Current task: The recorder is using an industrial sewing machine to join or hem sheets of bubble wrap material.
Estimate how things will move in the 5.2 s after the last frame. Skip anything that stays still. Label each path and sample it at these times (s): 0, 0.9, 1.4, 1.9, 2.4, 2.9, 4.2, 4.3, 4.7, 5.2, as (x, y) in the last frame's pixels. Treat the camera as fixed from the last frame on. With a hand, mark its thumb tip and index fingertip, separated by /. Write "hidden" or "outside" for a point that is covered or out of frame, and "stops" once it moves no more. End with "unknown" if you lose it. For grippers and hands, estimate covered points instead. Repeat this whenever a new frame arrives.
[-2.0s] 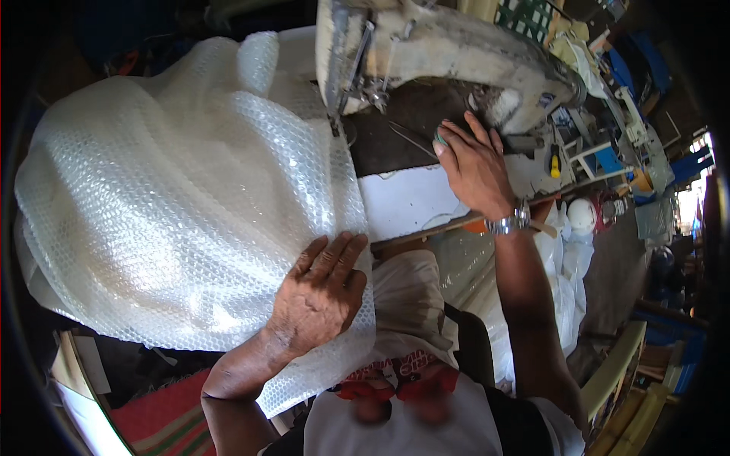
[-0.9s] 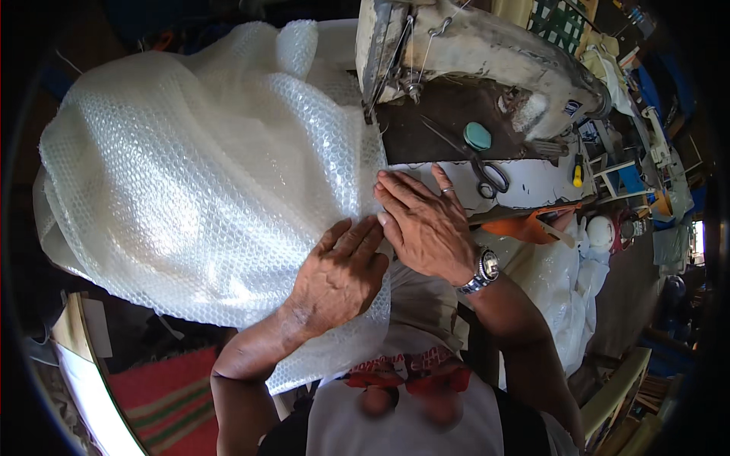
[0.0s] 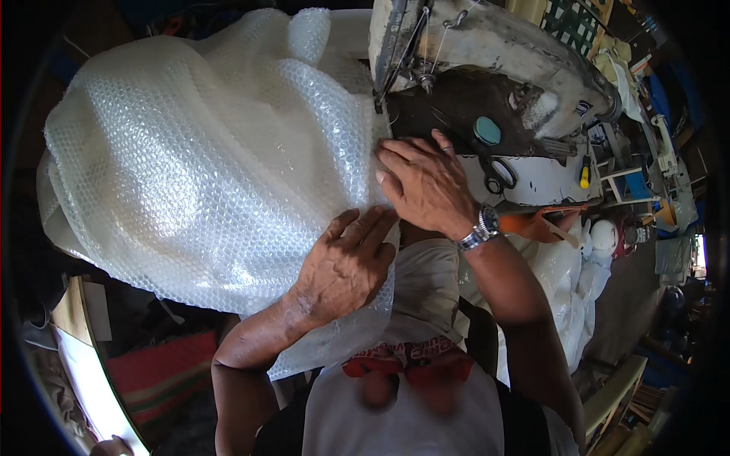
large clear bubble wrap sheet: (222, 177) (227, 185) (237, 179) (215, 178) (220, 161) (221, 157) (197, 150) (197, 141) (249, 153) (226, 181)
left hand: (379, 260)/(374, 251) (378, 255)/(376, 245) (376, 183)/(367, 181) (367, 83)/(371, 75) (350, 84)/(362, 68) (353, 78)/(357, 67) (351, 30)/(354, 18) (348, 17)/outside (83, 266)/(85, 260) (159, 250)/(153, 260)
right hand: (383, 177)/(385, 152) (397, 208)/(386, 182) (395, 231)/(385, 202) (396, 231)/(386, 210) (403, 231)/(386, 208) (401, 218)/(387, 197) (392, 168)/(389, 130) (392, 161)/(393, 127) (406, 308)/(386, 281) (361, 345)/(334, 319)

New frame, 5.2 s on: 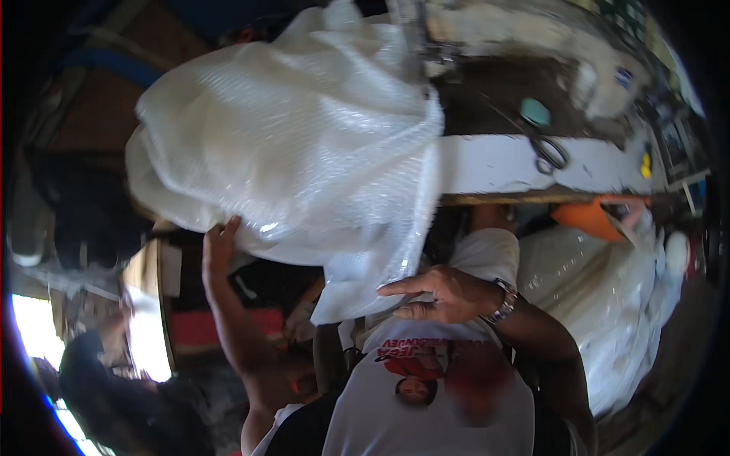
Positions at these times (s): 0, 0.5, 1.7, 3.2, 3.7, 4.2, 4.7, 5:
large clear bubble wrap sheet: (297, 160) (301, 172) (313, 150) (303, 146) (303, 156) (304, 155) (300, 161) (303, 162)
left hand: (237, 219)/(231, 229) (176, 127)/(166, 128) (378, 232)/(395, 183) (421, 239)/(438, 215) (419, 233)/(435, 215) (421, 229)/(434, 210) stops
right hand: (397, 315)/(378, 287) (412, 313)/(408, 308) (420, 288)/(423, 277) (439, 153)/(435, 134) (452, 180)/(438, 154) (524, 119)/(531, 103) (434, 140)/(430, 117) (444, 163)/(437, 139)

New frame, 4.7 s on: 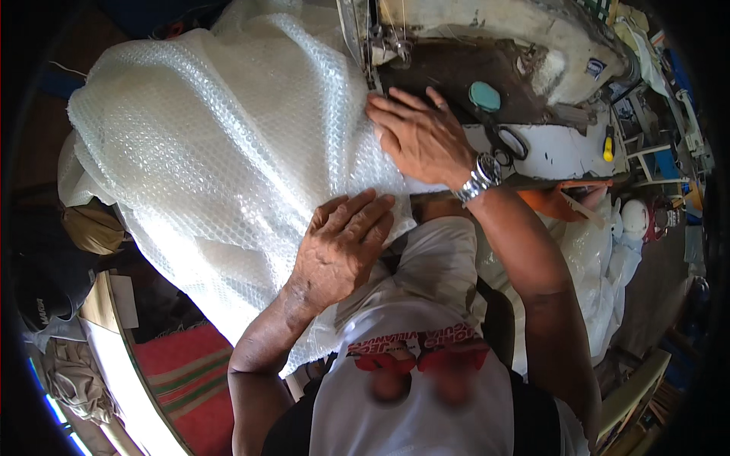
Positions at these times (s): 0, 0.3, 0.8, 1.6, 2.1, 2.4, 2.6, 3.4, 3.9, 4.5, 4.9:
large clear bubble wrap sheet: (234, 171) (237, 176) (242, 167) (212, 160) (220, 152) (225, 138) (218, 139) (209, 120) (252, 161) (241, 157) (236, 175)
left hand: (374, 241)/(386, 216) (373, 240)/(387, 212) (376, 239)/(383, 215) (354, 58)/(353, 48) (354, 72)/(358, 55) (347, 66)/(355, 55) (344, 57)/(352, 45) (337, 26)/(338, 15) (213, 210)/(202, 202) (192, 163)/(190, 147) (335, 213)/(351, 189)
right hand: (379, 135)/(374, 108) (392, 161)/(382, 133) (401, 197)/(387, 170) (407, 221)/(389, 192) (409, 227)/(392, 194) (406, 231)/(388, 190) (405, 220)/(388, 178) (379, 165)/(372, 131) (399, 263)/(400, 243) (357, 307)/(362, 302) (363, 281)/(366, 272)

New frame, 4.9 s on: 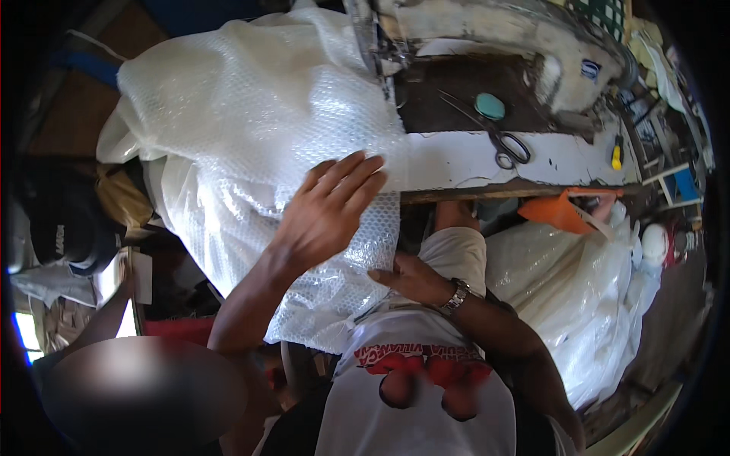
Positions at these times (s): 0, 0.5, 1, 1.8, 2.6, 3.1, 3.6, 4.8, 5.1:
large clear bubble wrap sheet: (262, 165) (267, 150) (269, 151) (274, 148) (271, 143) (271, 141) (264, 148) (242, 155) (247, 139)
left hand: (347, 205)/(362, 184) (364, 173)/(372, 155) (370, 195)/(384, 173) (390, 220)/(392, 191) (391, 213)/(393, 187) (389, 216)/(390, 189) (391, 215)/(394, 188) (357, 76)/(356, 74) (380, 86)/(381, 72)
right hand: (371, 280)/(376, 274) (389, 288)/(392, 291) (424, 239)/(425, 213) (397, 180)/(399, 150) (397, 162)/(393, 136) (409, 218)/(402, 184) (451, 123)/(457, 105) (412, 223)/(397, 194) (408, 222)/(397, 198)

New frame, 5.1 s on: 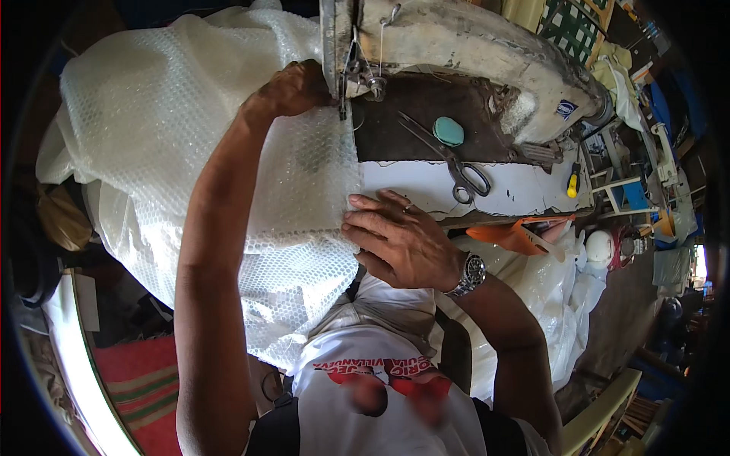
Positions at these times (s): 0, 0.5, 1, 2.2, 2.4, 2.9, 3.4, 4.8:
large clear bubble wrap sheet: (188, 160) (191, 165) (188, 152) (209, 170) (208, 177) (211, 167) (202, 178) (199, 160)
left hand: (334, 100)/(337, 83) (328, 91)/(334, 76) (323, 73)/(337, 55) (112, 148)/(104, 144) (99, 230)/(94, 237) (115, 218)/(130, 224) (94, 140)/(81, 136) (326, 142)/(334, 127)
right hand: (361, 256)/(349, 230) (362, 260)/(352, 230) (356, 242)/(350, 204) (357, 190)/(352, 157) (357, 183)/(354, 149) (336, 291)/(339, 285) (312, 329)/(305, 327) (354, 216)/(352, 191)

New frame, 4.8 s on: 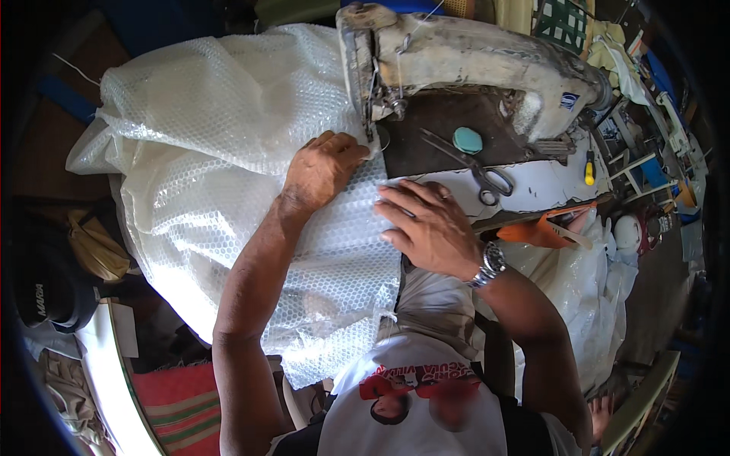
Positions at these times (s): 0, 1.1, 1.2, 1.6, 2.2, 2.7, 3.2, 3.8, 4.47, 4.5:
large clear bubble wrap sheet: (240, 188) (247, 194) (246, 194) (246, 186) (254, 179) (244, 181) (242, 186) (245, 199) (240, 193) (237, 190)
left hand: (357, 164)/(362, 149) (351, 177)/(367, 165) (351, 178)/(368, 165) (364, 210)/(364, 173) (366, 212)/(361, 167) (360, 194)/(359, 154) (361, 185)/(358, 147) (369, 186)/(364, 149) (355, 176)/(349, 140) (345, 175)/(340, 139)
right hand: (392, 229)/(387, 206) (406, 175)/(385, 159) (404, 184)/(383, 169) (403, 201)/(385, 177) (396, 198)/(384, 172) (391, 186)/(383, 158) (397, 178)/(387, 151) (609, 70)/(605, 78) (609, 113)/(610, 113) (608, 123)/(607, 121)

